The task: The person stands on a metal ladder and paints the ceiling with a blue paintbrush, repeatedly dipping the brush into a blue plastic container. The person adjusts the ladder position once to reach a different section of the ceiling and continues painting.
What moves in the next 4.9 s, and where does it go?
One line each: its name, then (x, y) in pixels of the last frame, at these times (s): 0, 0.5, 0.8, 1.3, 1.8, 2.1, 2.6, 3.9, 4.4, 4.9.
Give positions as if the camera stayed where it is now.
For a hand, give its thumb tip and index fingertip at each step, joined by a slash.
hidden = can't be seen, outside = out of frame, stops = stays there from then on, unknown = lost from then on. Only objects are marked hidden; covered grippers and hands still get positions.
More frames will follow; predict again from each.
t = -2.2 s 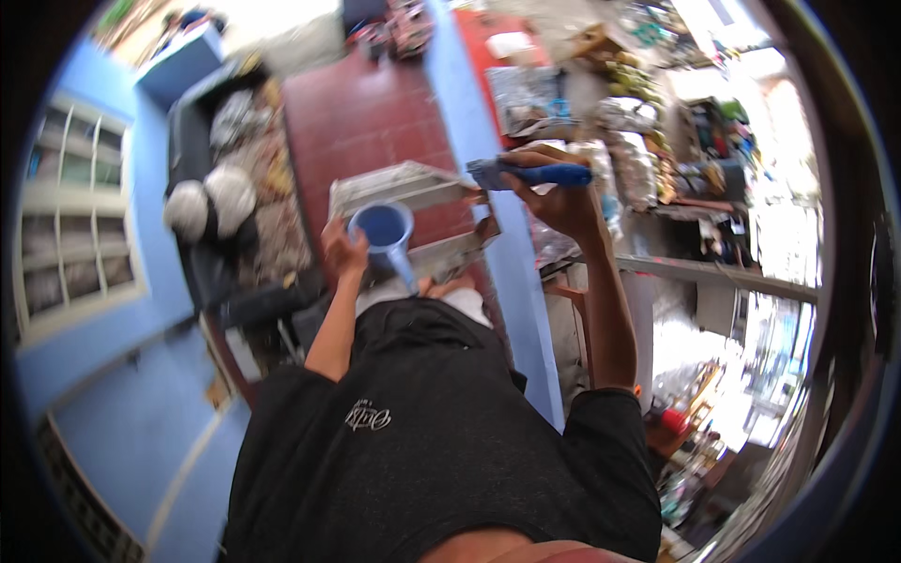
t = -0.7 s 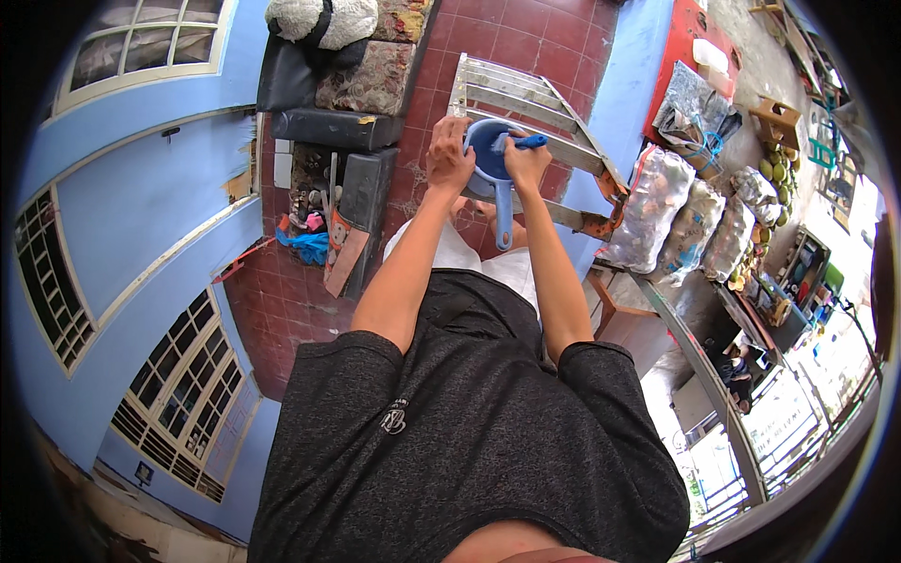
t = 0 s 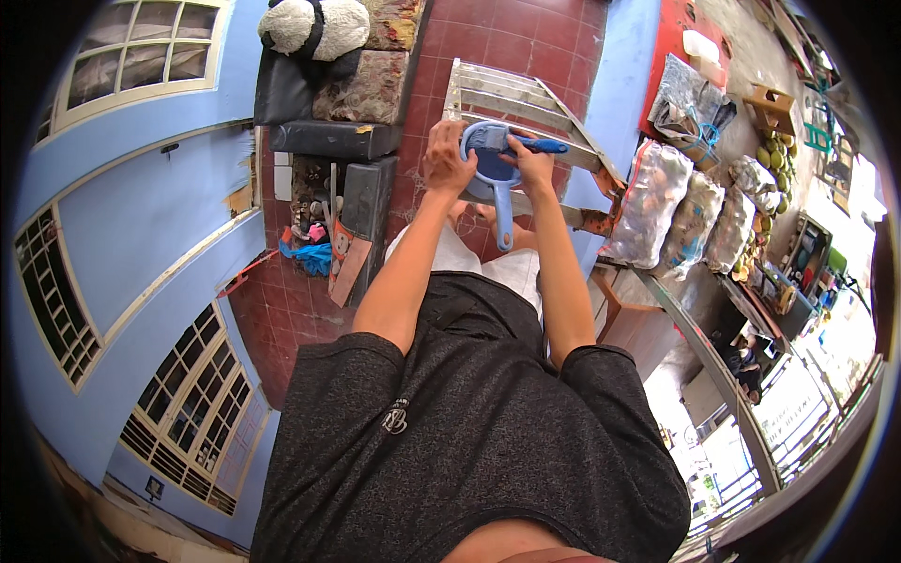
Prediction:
blue paintbrush: (515, 142) (506, 152) (500, 159) (511, 163) (521, 159) (588, 163) (682, 187) (612, 71) hidden hidden
left hand: (470, 149)/(465, 124) (462, 144)/(460, 123) (463, 145)/(461, 124) (463, 145)/(461, 124) (463, 146)/(460, 125) (461, 142)/(458, 124) (463, 130)/(458, 113) (616, 68)/(596, 36) unknown
right hand: (507, 137)/(510, 130) (506, 160)/(495, 147) (502, 169)/(485, 153) (515, 183)/(500, 163) (525, 174)/(513, 162) (591, 166)/(588, 150) (679, 190)/(691, 179) (585, 187)/(607, 180) (561, 183)/(601, 189) (562, 191)/(598, 185)

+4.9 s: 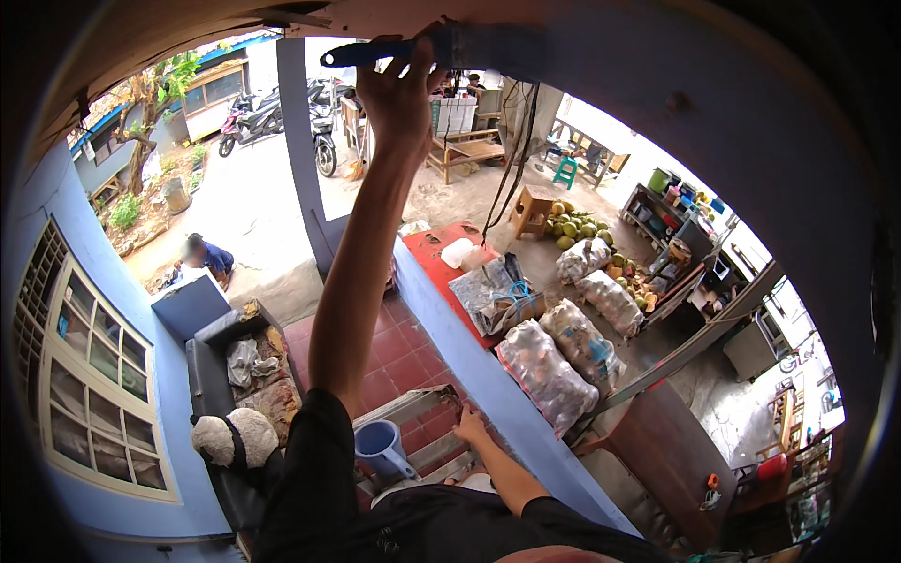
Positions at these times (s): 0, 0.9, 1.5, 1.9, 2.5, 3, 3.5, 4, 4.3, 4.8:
blue paintbrush: (429, 49) (418, 47) (426, 25) (388, 27) (405, 22) (406, 7) (425, 14) (388, 32) (411, 47) (431, 59)
left hand: (425, 48)/(401, 40) (424, 44)/(385, 34) (432, 23)/(390, 10) (397, 24)/(349, 11) (411, 26)/(359, 6) (417, 10)/outside (429, 17)/(371, 1) (404, 40)/(364, 27) (418, 51)/(389, 38) (434, 66)/(402, 51)

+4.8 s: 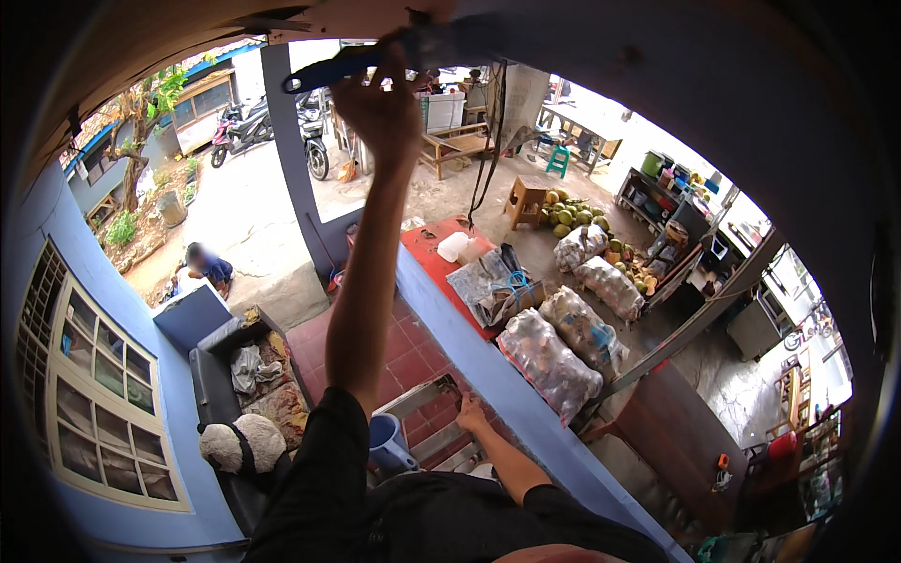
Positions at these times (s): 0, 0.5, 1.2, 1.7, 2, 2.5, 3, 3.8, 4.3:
blue paintbrush: (397, 52) (369, 38) (334, 66) (361, 55) (349, 27) (356, 3) outside (340, 3) (343, 12)
left hand: (400, 58)/(369, 47) (376, 31)/(340, 20) (342, 64)/(307, 64) (366, 50)/(338, 49) (350, 24)/(319, 17) (354, 3)/outside outside outside outside

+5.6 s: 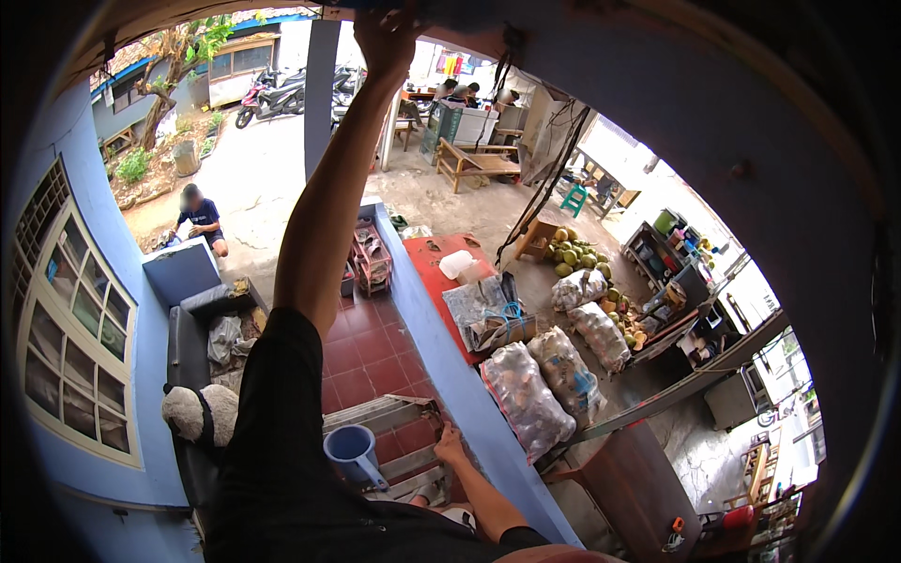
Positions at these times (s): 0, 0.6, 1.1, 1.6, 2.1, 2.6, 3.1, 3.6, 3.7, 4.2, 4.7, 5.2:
blue paintbrush: (415, 10) (436, 33) (361, 190) (347, 415) (364, 432) (362, 433) (357, 425) (338, 403) (323, 381) (345, 22) (409, 31) (407, 20)
left hand: outside (429, 30)/(399, 13) (334, 174)/(322, 171) (349, 417)/(344, 411) (362, 439)/(365, 433) (360, 439)/(366, 432) (360, 430)/(358, 423) (339, 403)/(335, 398) (323, 384)/(317, 377) (318, 30)/(308, 30) (395, 23)/(384, 24) (403, 12)/(383, 8)

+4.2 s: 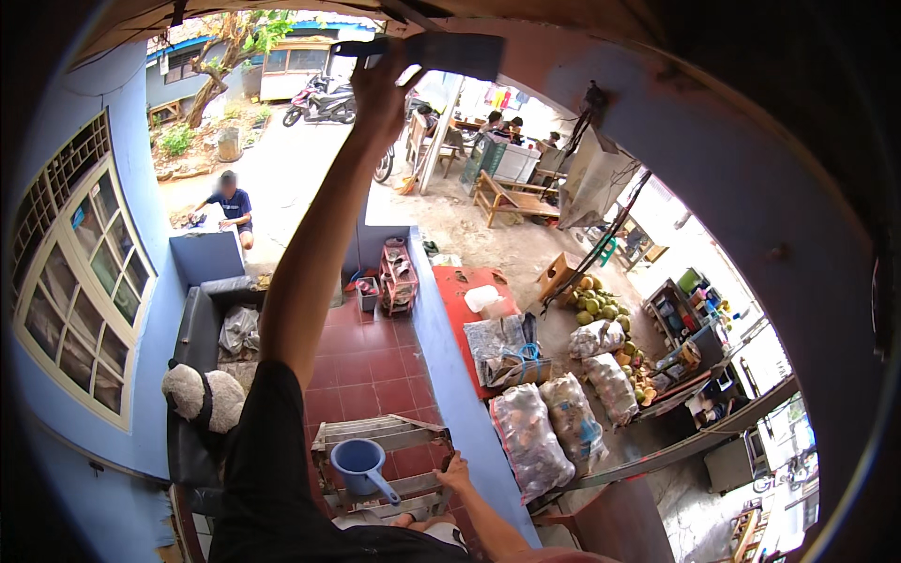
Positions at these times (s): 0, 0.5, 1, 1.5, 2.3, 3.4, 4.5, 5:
blue paintbrush: (420, 51) (477, 70) (476, 59) (501, 42) (500, 38) (474, 76) (517, 106) (509, 99)
left hand: (394, 53)/(381, 50) (465, 60)/(454, 59) (474, 51)/(454, 43) (485, 38)/(475, 29) (486, 31)/(470, 25) (471, 70)/(458, 65) (508, 96)/(490, 89) (506, 93)/(473, 75)

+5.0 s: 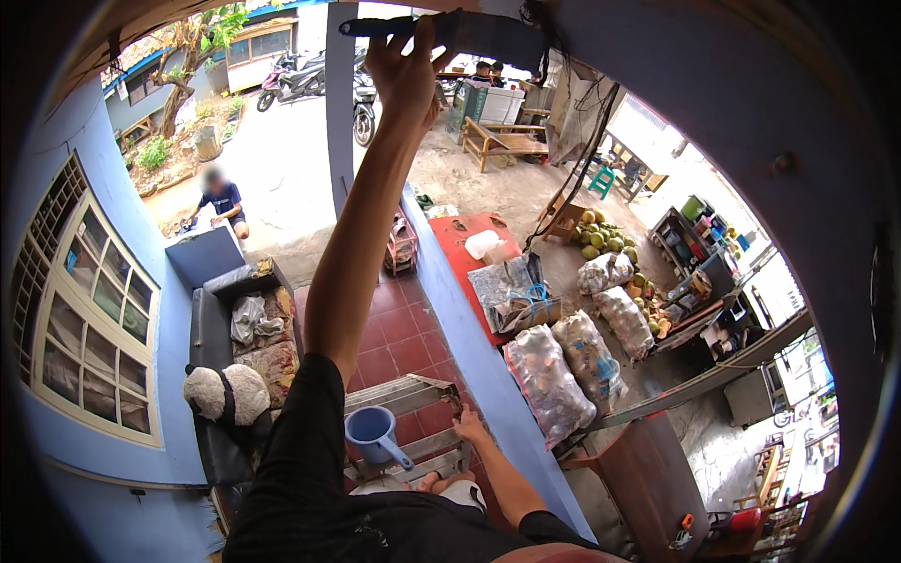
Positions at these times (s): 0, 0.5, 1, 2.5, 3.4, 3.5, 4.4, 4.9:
blue paintbrush: (442, 31) (446, 28) (407, 8) outside outside (495, 7) (393, 12) outside
left hand: (434, 25)/(399, 15) (426, 22)/(418, 20) (376, 11)/outside outside (519, 12)/outside (523, 29)/(522, 7) (382, 20)/(360, 18) outside

